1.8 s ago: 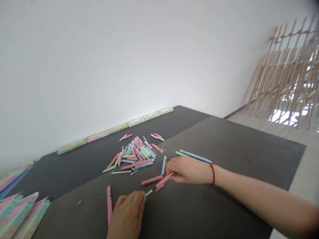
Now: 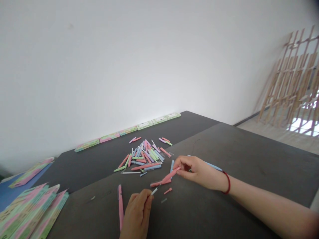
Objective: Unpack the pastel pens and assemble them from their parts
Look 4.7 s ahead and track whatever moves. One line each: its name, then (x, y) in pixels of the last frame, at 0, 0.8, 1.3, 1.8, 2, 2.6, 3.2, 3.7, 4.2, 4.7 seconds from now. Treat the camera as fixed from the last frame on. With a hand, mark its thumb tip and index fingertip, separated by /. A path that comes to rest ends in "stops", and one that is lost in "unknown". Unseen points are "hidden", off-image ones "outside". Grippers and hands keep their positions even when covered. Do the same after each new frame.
pink pen with white refill: (154, 192) (157, 194) (160, 197) (161, 198) (162, 199) (159, 197) (158, 196) (159, 206) (159, 206) (160, 209)
pink tapered pen barrel: (171, 175) (172, 183) (172, 183) (172, 183) (172, 183) (173, 183) (179, 182) (172, 200) (172, 202) (171, 206)
small metal spring: (164, 200) (167, 195) (168, 192) (167, 194) (168, 196) (166, 192) (165, 191) hidden hidden hidden
left hand: (152, 196)/(154, 204) (155, 199)/(154, 207) (157, 201)/(158, 207) (157, 202)/(159, 209) (157, 202)/(159, 211) (154, 200)/(157, 206) (154, 200)/(155, 208) (159, 206)/(163, 209) (158, 206)/(162, 208) (159, 207)/(162, 205)
right hand: (177, 172)/(176, 173) (170, 208)/(169, 204) (178, 193)/(178, 192) (176, 194)/(176, 194) (174, 197)/(174, 198) (174, 186)/(174, 183) (181, 184)/(181, 184) (170, 203)/(175, 203) (168, 204)/(171, 203) (167, 208)/(170, 208)

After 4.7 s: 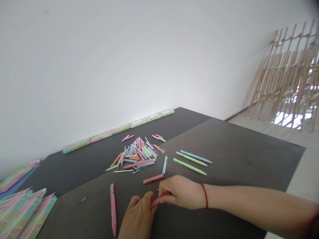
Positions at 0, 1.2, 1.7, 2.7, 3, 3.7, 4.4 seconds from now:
left hand: (152, 202)/(155, 200) (151, 201)/(154, 209) (151, 202)/(154, 210) (153, 201)/(155, 206) (153, 202)/(156, 197) stops
right hand: (159, 203)/(163, 202) (161, 205)/(163, 195) (162, 202)/(164, 196) (160, 200)/(164, 198) (159, 203)/(162, 200) stops

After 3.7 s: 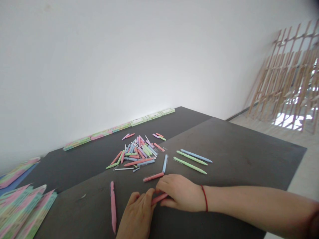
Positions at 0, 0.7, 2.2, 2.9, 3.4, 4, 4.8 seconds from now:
pink pen with white refill: (155, 201) (156, 202) (138, 212) (159, 190) (188, 166) (174, 159) (188, 164)
pink tapered pen barrel: (160, 198) (160, 200) (151, 219) (172, 194) hidden hidden hidden
left hand: (154, 201)/(157, 193) (150, 202)/(158, 195) (122, 184)/(123, 197) (119, 183)/(129, 177) (127, 186)/(130, 180) (136, 187)/(140, 184) (141, 189)/(144, 194)
right hand: (159, 206)/(160, 198) (157, 206)/(161, 200) (149, 222)/(148, 235) (170, 196)/(172, 205) (194, 171)/(201, 172) (179, 159)/(179, 161) (160, 151)/(161, 149)

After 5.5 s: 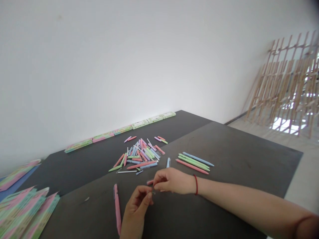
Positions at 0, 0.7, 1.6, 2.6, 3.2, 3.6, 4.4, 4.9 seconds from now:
small pink pen plunger: (163, 191) (163, 188) (158, 192) (157, 194) (156, 194) (157, 197) stops
small metal spring: (153, 191) (156, 194) (156, 195) (155, 197) (154, 197) hidden hidden hidden
left hand: (151, 194)/(151, 194) (155, 198)/(155, 196) (157, 199)/(157, 199) (155, 199)/(156, 200) (155, 199)/(156, 200) (157, 199)/(159, 201) (159, 200)/(161, 201) (158, 201)/(161, 203)
right hand: (155, 189)/(156, 189) (166, 189)/(166, 188) (159, 191)/(160, 193) (160, 192)/(161, 193) (161, 192)/(160, 195) (159, 198)/(156, 197) (158, 199)/(164, 201) (157, 199)/(161, 199)

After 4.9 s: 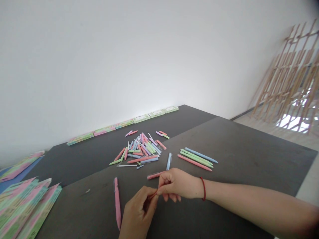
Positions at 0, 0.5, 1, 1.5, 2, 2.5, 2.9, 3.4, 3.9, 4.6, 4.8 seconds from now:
pink pen barrel with clip: (155, 175) (155, 175) (155, 175) (155, 175) (155, 175) (155, 175) (155, 175) (155, 175) (155, 175) (163, 174) (159, 171)
small pink pen plunger: (157, 193) (154, 192) (156, 177) (156, 176) (154, 179) (155, 180) (155, 179) (155, 182) (156, 183) (155, 150) (150, 153)
left hand: (158, 196)/(161, 198) (157, 192)/(158, 196) (155, 186)/(155, 196) (146, 181)/(149, 186) (141, 187)/(146, 189) (144, 187)/(150, 189) (147, 185)/(151, 190) (145, 188)/(151, 189) (149, 188)/(153, 187) (159, 175)/(160, 177) (156, 173)/(157, 175)
right hand: (157, 194)/(161, 195) (155, 194)/(155, 188) (159, 175)/(161, 176) (155, 178)/(157, 175) (157, 179)/(158, 179) (158, 178)/(159, 179) (158, 178)/(159, 179) (159, 181)/(160, 180) (156, 187)/(154, 180) (153, 150)/(156, 152) (150, 153)/(152, 155)

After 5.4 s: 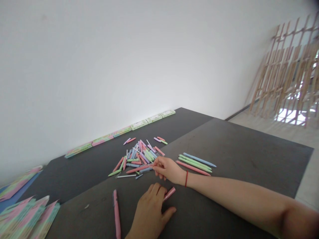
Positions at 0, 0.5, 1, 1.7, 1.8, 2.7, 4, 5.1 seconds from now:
pink pen barrel with clip: (169, 194) (147, 181) (151, 185) (149, 189) (151, 190) (159, 197) hidden (154, 200)
small pink pen plunger: (153, 167) (153, 171) (156, 179) hidden hidden hidden hidden hidden
white pen refill: (126, 177) (126, 177) (126, 177) (126, 177) (126, 177) (125, 178) (163, 187) (154, 180)
left hand: (167, 205)/(168, 198) (147, 185)/(149, 182) (154, 187)/(156, 184) (152, 189)/(152, 197) (152, 191)/(152, 199) (162, 199)/(162, 204) (161, 194)/(167, 185) (154, 184)/(158, 183)
right hand: (152, 169)/(154, 168) (157, 169)/(158, 169) (155, 182)/(156, 180) (158, 175)/(151, 177) (161, 167)/(157, 168) (133, 175)/(133, 176) (173, 189)/(172, 187) (166, 171)/(165, 170)

